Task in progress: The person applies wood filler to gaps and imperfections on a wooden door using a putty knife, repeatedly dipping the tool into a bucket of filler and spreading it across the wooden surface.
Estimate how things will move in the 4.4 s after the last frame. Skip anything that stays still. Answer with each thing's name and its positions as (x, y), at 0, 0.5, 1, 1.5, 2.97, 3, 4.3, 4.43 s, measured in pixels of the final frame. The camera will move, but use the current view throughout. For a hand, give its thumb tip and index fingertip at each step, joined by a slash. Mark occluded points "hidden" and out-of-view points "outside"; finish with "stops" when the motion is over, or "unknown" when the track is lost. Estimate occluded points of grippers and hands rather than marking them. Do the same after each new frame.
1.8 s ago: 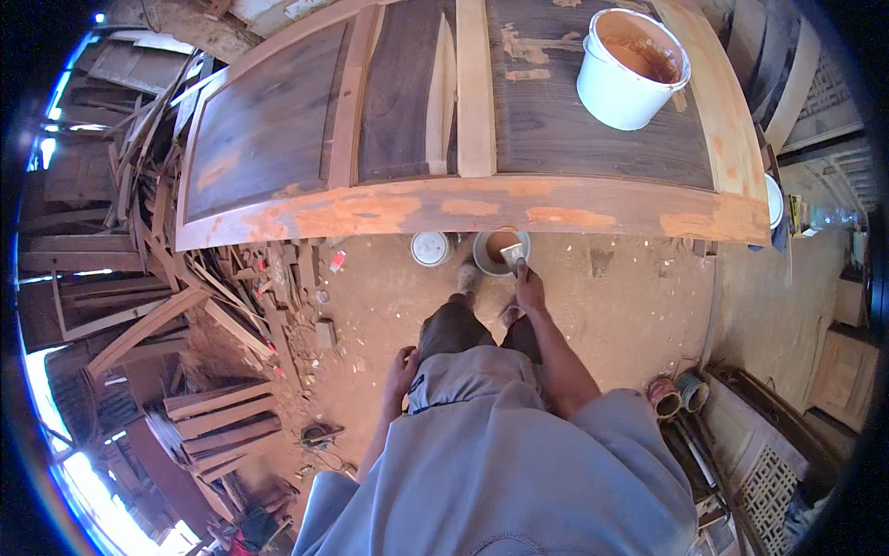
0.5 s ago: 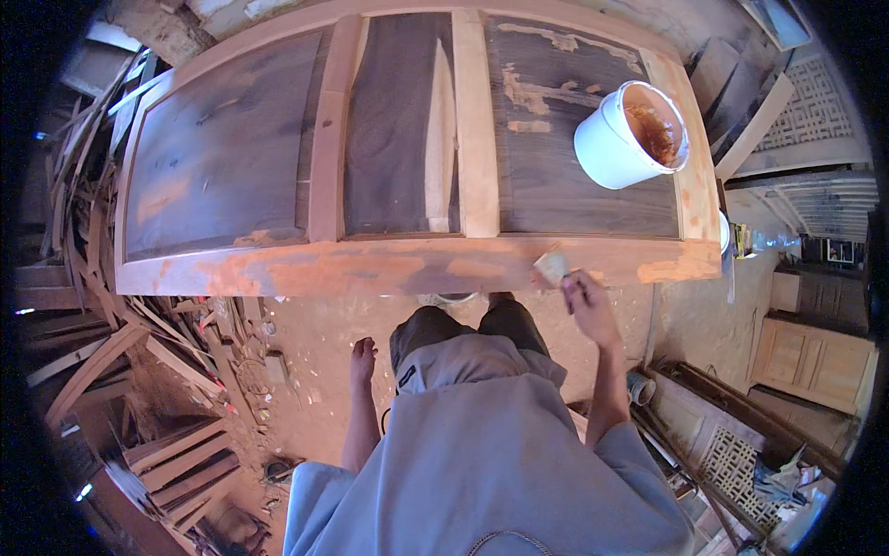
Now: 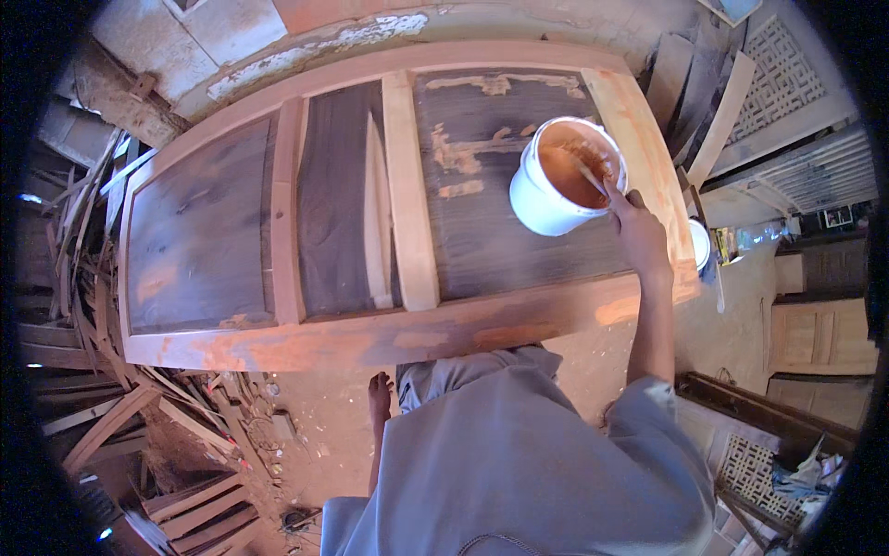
metal putty knife: (594, 182) (599, 185) (575, 179) (600, 186) (596, 195) (597, 194) (611, 184) (613, 185)
left hand: (379, 372)/(384, 372) (375, 385)/(378, 383) (386, 378)/(390, 378) (384, 375)/(389, 377) (372, 376)/(376, 376) (374, 377)/(377, 377) (421, 387)/(421, 387) (418, 385)/(417, 385)
right hand: (620, 216)/(609, 182) (626, 211)/(618, 191) (584, 191)/(583, 195) (617, 178)/(610, 189) (602, 224)/(594, 230) (601, 225)/(596, 229) (615, 212)/(620, 197) (620, 208)/(620, 197)

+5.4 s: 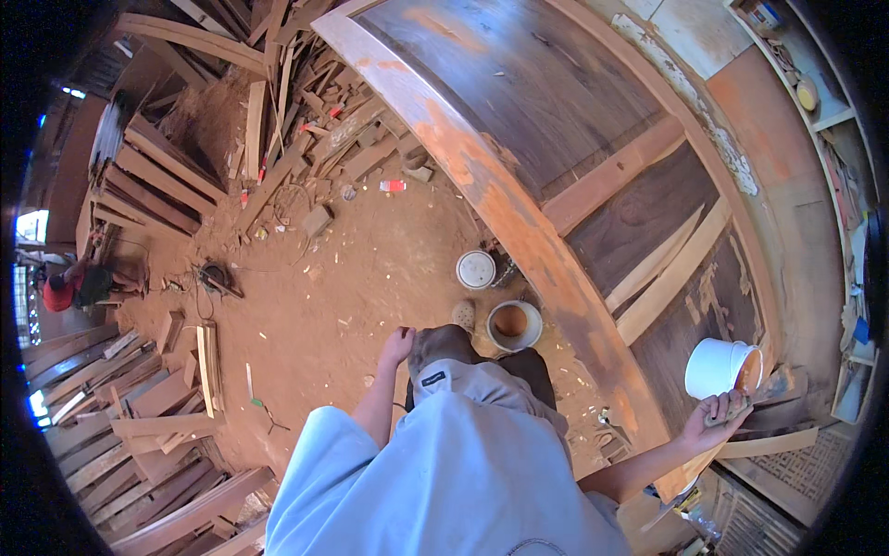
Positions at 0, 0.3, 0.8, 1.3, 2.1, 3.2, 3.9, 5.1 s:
metal putty knife: (733, 399) (744, 366) (725, 270) (687, 224) (632, 182) (632, 186) (643, 169) (656, 161)
left hand: (412, 328)/(408, 330) (423, 314)/(421, 315) (514, 175)/(507, 159) (523, 105)/(503, 89) (522, 108)/(507, 91) stops
right hand: (747, 409)/(745, 394) (741, 378)/(739, 361) (729, 290)/(716, 278) (695, 234)/(684, 224) (638, 198)/(636, 177) (638, 205)/(631, 182) (654, 177)/(637, 167) (668, 169)/(656, 159)

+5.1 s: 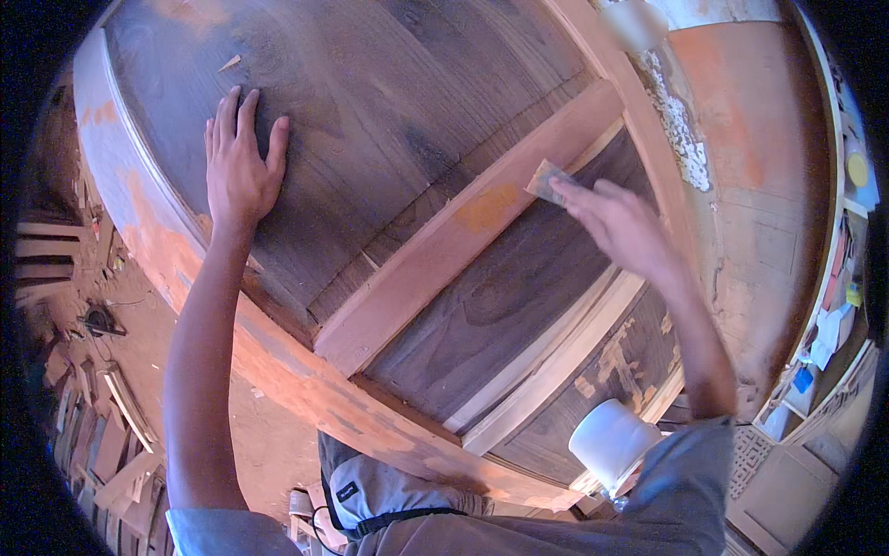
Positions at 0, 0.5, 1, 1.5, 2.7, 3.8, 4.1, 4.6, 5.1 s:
metal putty knife: (561, 189) (542, 222) (567, 175) (501, 234) (530, 298) (491, 410) (544, 380) (564, 374) (489, 461)
right hand: (583, 210)/(562, 185) (562, 243)/(543, 212) (586, 194)/(565, 171) (509, 262)/(501, 223) (533, 323)/(529, 283) (513, 413)/(482, 393) (575, 376)/(533, 348) (588, 369)/(558, 361) (518, 455)/(486, 464)

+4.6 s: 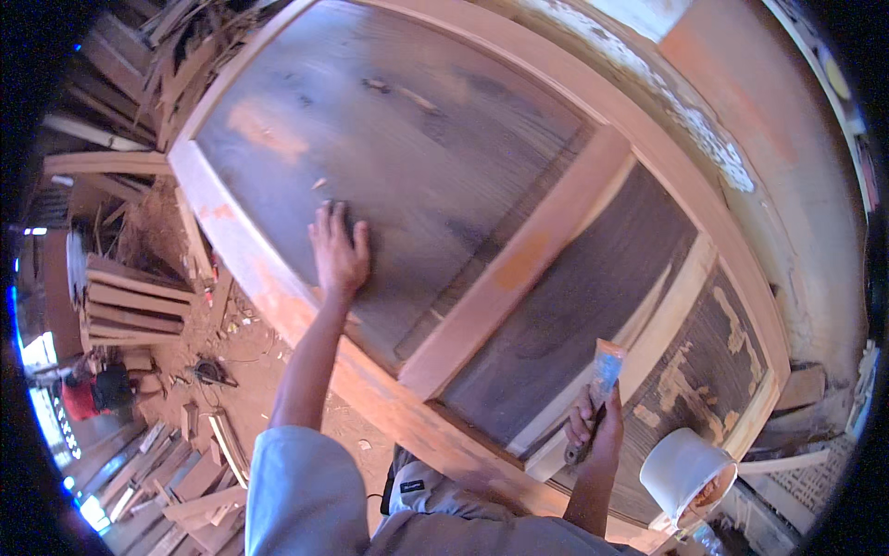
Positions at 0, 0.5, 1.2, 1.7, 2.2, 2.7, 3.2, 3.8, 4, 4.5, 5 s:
metal putty knife: (599, 393) (529, 470) (488, 547) (427, 541) (381, 516) (207, 357) (215, 245) (220, 233) (208, 209) (219, 218) (225, 227)
left hand: (359, 224)/(338, 205) (351, 232)/(340, 218) (357, 406)/(367, 408) (306, 419)/(305, 411) (267, 385)/(270, 379) (211, 321)/(217, 322) (226, 367)/(234, 370) (236, 365)/(246, 369) (241, 366)/(252, 370) (209, 319)/(219, 321) (206, 309)/(214, 312)
right hand: (619, 386)/(595, 383) (554, 465)/(526, 471) (514, 548)/(491, 547) (447, 546)/(428, 543) (402, 528)/(379, 522) (216, 343)/(202, 337) (212, 252)/(221, 231) (219, 245)/(221, 229) (206, 219)/(211, 205) (216, 231)/(221, 218) (223, 236)/(228, 222)

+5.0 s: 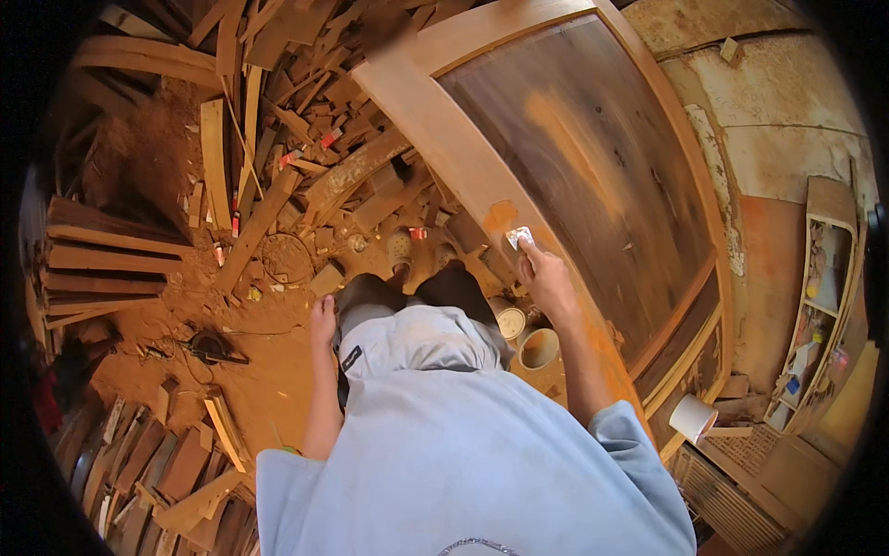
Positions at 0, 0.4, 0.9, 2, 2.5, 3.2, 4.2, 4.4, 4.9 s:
metal putty knife: (524, 245) (536, 234) (518, 223) (513, 262) (509, 255) (516, 291) (438, 196) (452, 199) (436, 181)
left hand: (326, 296)/(330, 298) (331, 306)/(338, 307) (330, 293)/(335, 295) (329, 262)/(328, 264) (325, 297)/(322, 300) (380, 30)/(366, 24) (425, 39)/(408, 50) stops
right hand: (527, 258)/(525, 239) (539, 245)/(535, 231) (521, 237)/(514, 223) (512, 269)/(520, 249) (508, 265)/(513, 244) (533, 289)/(522, 280) (419, 205)/(446, 188) (431, 211)/(458, 195) (429, 199)/(448, 174)

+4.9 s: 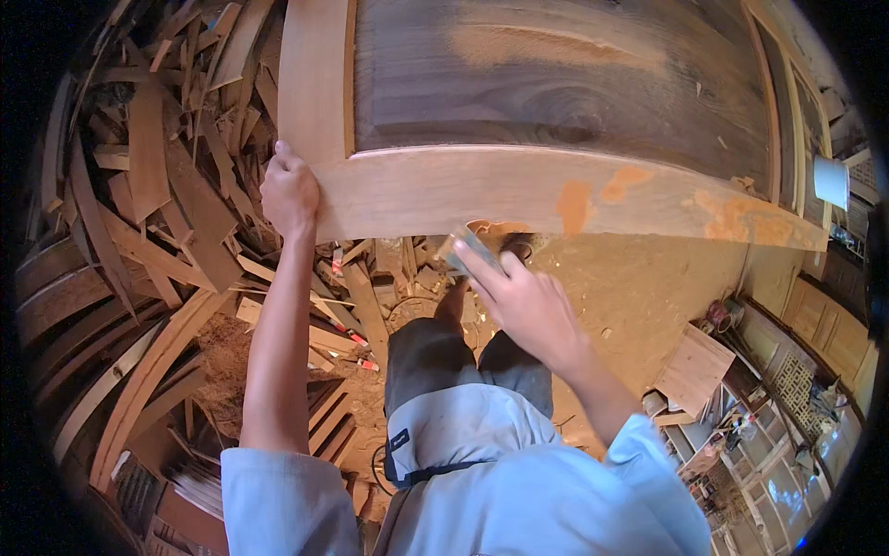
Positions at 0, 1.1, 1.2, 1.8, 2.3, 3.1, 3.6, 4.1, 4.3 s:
metal putty knife: (475, 259) (521, 242) (525, 247) (515, 228) (528, 252) (483, 231) (583, 245) (519, 254) (511, 240)
right hand: (488, 283)/(476, 239) (514, 269)/(524, 231) (513, 266)/(523, 233) (527, 255)/(508, 225) (531, 270)/(530, 230) (499, 257)/(473, 225) (594, 264)/(584, 233) (511, 256)/(515, 247) (502, 242)/(508, 229)

